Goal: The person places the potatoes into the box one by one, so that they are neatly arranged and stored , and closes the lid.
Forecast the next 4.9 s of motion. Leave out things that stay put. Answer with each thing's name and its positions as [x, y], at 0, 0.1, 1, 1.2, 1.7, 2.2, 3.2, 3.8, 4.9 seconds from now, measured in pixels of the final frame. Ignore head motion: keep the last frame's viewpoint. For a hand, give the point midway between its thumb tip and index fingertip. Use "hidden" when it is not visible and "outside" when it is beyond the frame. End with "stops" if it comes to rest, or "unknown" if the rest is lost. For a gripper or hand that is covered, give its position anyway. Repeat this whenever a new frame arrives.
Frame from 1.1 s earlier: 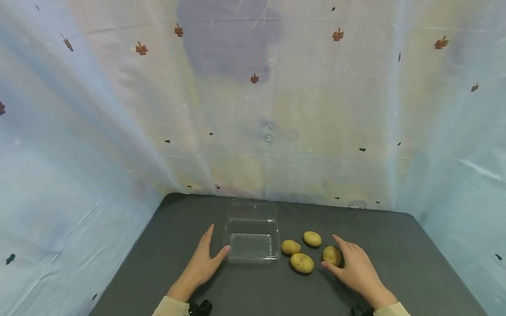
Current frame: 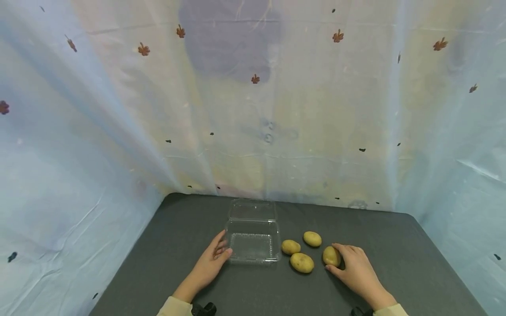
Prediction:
brownish yellow potato: [331, 256] [331, 256] [318, 236] [312, 233] [300, 233] [282, 236] [256, 238] [252, 241] [241, 239]
right hand: [327, 258] [327, 258] [313, 237] [307, 233] [296, 233] [277, 237] [250, 238] [246, 242] [238, 240]

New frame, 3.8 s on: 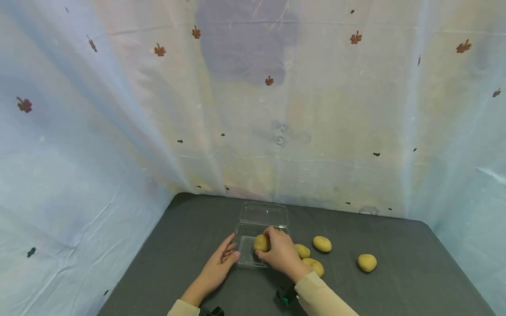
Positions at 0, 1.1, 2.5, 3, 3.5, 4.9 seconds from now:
brownish yellow potato: [262, 244] [250, 241] stops
right hand: [256, 245] [247, 243] [279, 238] [298, 247] [303, 252] [305, 267]

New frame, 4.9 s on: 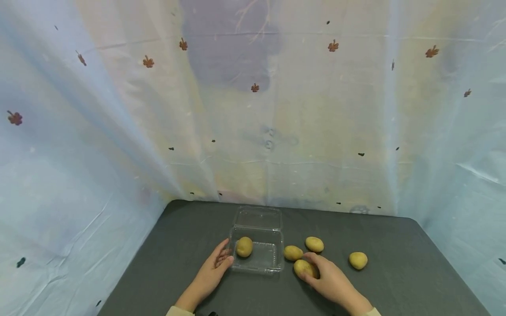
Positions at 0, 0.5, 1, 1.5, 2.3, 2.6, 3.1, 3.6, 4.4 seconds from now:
large yellow potato: [305, 269] [306, 270] [307, 270] [308, 271] [309, 270] [312, 251] [294, 241] [270, 240] [258, 247]
right hand: [297, 267] [298, 270] [301, 272] [302, 274] [302, 271] [305, 253] [289, 243] [264, 242] [252, 247]

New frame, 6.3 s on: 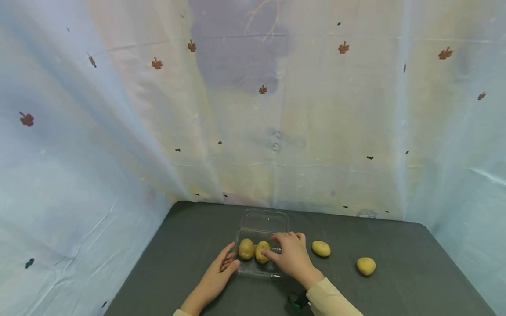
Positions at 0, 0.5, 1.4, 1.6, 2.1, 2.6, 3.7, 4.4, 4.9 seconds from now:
right hand: [263, 247] [295, 242] [313, 244] [314, 244] [316, 247] [315, 249] [316, 255] [316, 252] [309, 244]

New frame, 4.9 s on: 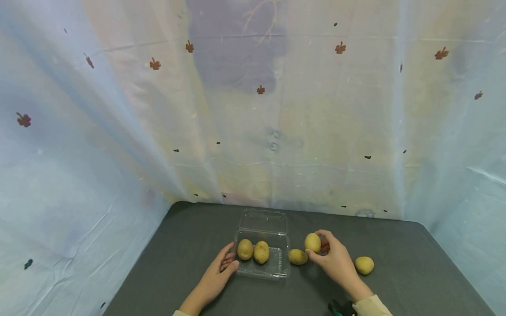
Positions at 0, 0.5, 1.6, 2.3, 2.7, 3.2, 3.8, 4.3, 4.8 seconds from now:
pale yellow potato: [312, 243] [295, 248] [276, 254] [274, 259] stops
right hand: [307, 243] [288, 250] [269, 256] [268, 260] [270, 261] [272, 257] [294, 253] [307, 258] [315, 262]

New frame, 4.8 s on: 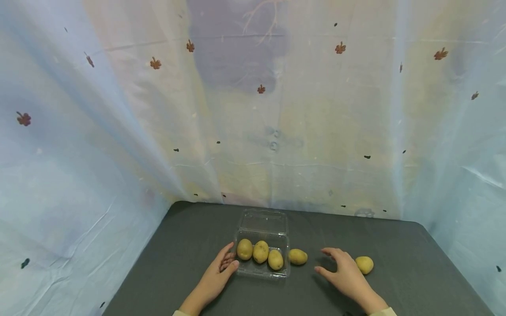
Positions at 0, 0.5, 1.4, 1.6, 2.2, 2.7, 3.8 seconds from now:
small yellow potato: [298, 256] [298, 256] [298, 255] [298, 254] [298, 254] [306, 250] [298, 242]
right hand: [315, 261] [316, 265] [297, 253] [295, 253] [293, 257] [301, 253] [294, 245]

